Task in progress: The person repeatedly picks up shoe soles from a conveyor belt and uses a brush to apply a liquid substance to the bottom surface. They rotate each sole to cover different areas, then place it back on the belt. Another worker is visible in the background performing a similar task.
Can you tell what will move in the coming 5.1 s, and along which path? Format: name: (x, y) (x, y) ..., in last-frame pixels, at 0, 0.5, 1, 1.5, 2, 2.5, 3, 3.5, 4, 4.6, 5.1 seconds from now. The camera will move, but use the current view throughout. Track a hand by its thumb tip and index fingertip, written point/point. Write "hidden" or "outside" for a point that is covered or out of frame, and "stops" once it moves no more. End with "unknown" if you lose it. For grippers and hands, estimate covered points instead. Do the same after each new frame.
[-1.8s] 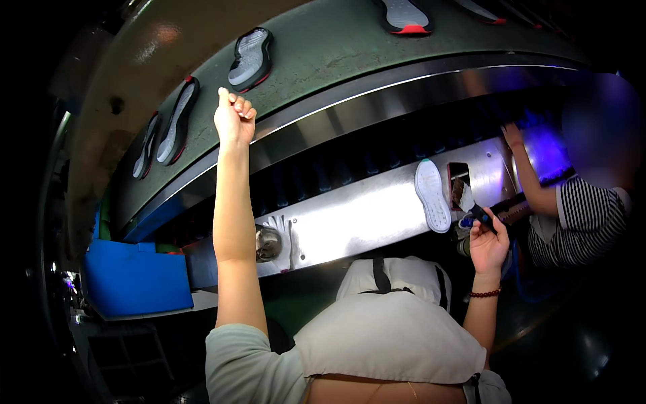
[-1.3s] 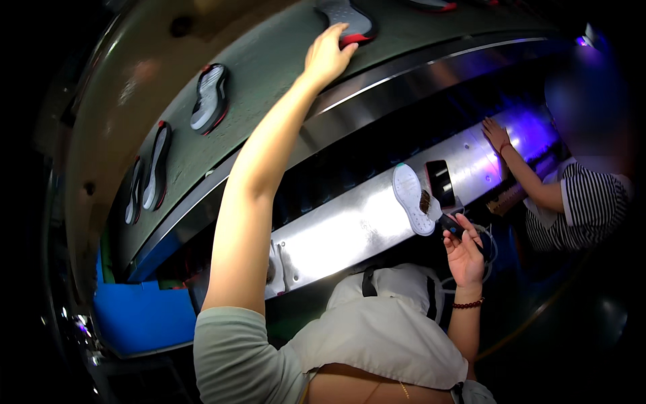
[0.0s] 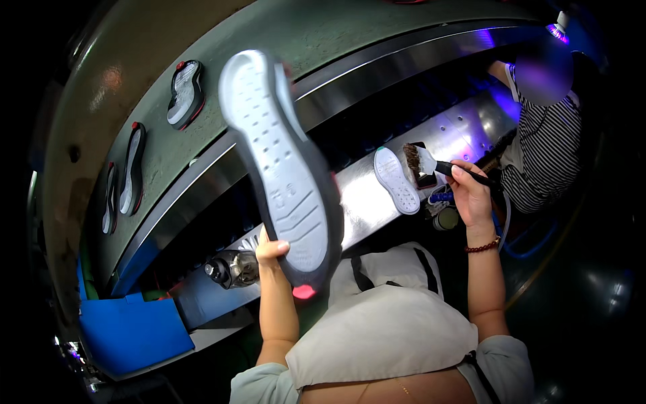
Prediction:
black-handled glue brush: (442, 168) (354, 150) (363, 218) (347, 173) (352, 159) (369, 210) (386, 208) (402, 197) (360, 194) (355, 192) (362, 194)
gray and black shoe sole with red tip: (282, 172) (321, 189) (308, 188) (329, 187) (306, 172) (282, 155) (285, 152) (289, 141) (301, 104) (307, 99) (347, 130)
left hand: (283, 246)/(296, 199) (266, 193)/(320, 155) (260, 183)/(297, 154) (271, 176)/(314, 145) (244, 171)/(304, 126) (217, 165)/(266, 107) (213, 160)/(251, 116) (217, 134)/(256, 99) (273, 171)/(297, 148) (259, 156)/(280, 134) (295, 142)/(323, 138)
right hand: (457, 171)/(453, 162) (367, 148)/(361, 137) (358, 220)/(350, 211) (349, 181)/(341, 168) (363, 176)/(355, 164) (381, 204)/(372, 193) (399, 211)/(393, 202) (417, 205)/(408, 196) (372, 204)/(369, 192) (368, 189)/(358, 180) (381, 198)/(369, 189)

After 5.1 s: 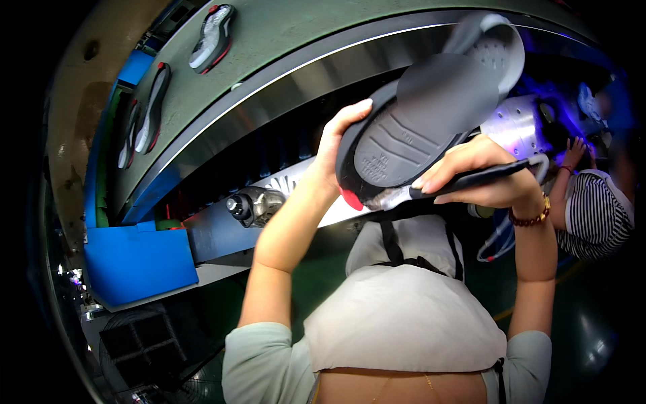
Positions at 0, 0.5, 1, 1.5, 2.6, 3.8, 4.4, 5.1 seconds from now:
black-handled glue brush: (426, 189) (453, 190) (469, 221) (456, 144) (429, 186) (453, 212) (458, 213) (461, 199)
gray and black shoe sole with red tip: (429, 113) (434, 164) (412, 168) (419, 167) (426, 169) (385, 115) (386, 113) (450, 119)
left hand: (362, 104)/(394, 108) (382, 147)/(403, 153) (339, 148)/(372, 149) (366, 134)/(424, 137) (367, 143)/(429, 142) (321, 109)/(382, 68) (315, 100)/(382, 64) (385, 139)/(417, 131)
right hand: (443, 199)/(436, 188) (462, 208)/(454, 199) (479, 233)/(474, 223) (461, 149)/(460, 138) (440, 183)/(439, 172) (460, 220)/(460, 211) (465, 221)/(464, 209) (469, 221)/(467, 209)

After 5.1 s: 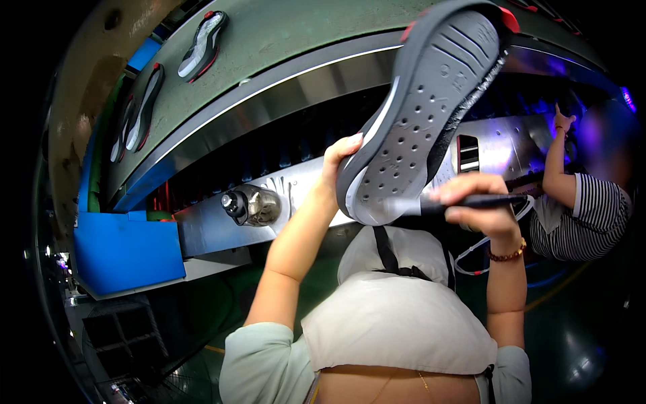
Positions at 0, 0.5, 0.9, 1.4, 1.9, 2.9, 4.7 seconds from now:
black-handled glue brush: (434, 205) (445, 225) (455, 206) (465, 199) (471, 183) (457, 152) (481, 209)
gray and black shoe sole with red tip: (424, 116) (420, 182) (408, 181) hidden hidden (401, 168) (261, 16)
left hand: (350, 138)/(388, 130) (391, 151)/(409, 165) (371, 151)/(388, 166) unknown
right hand: (444, 231)/(440, 217) (458, 233)/(450, 226) (472, 215)/(463, 206) (478, 209)/(470, 200) (483, 198)/(476, 188) (451, 153)/(453, 145) (488, 224)/(491, 211)

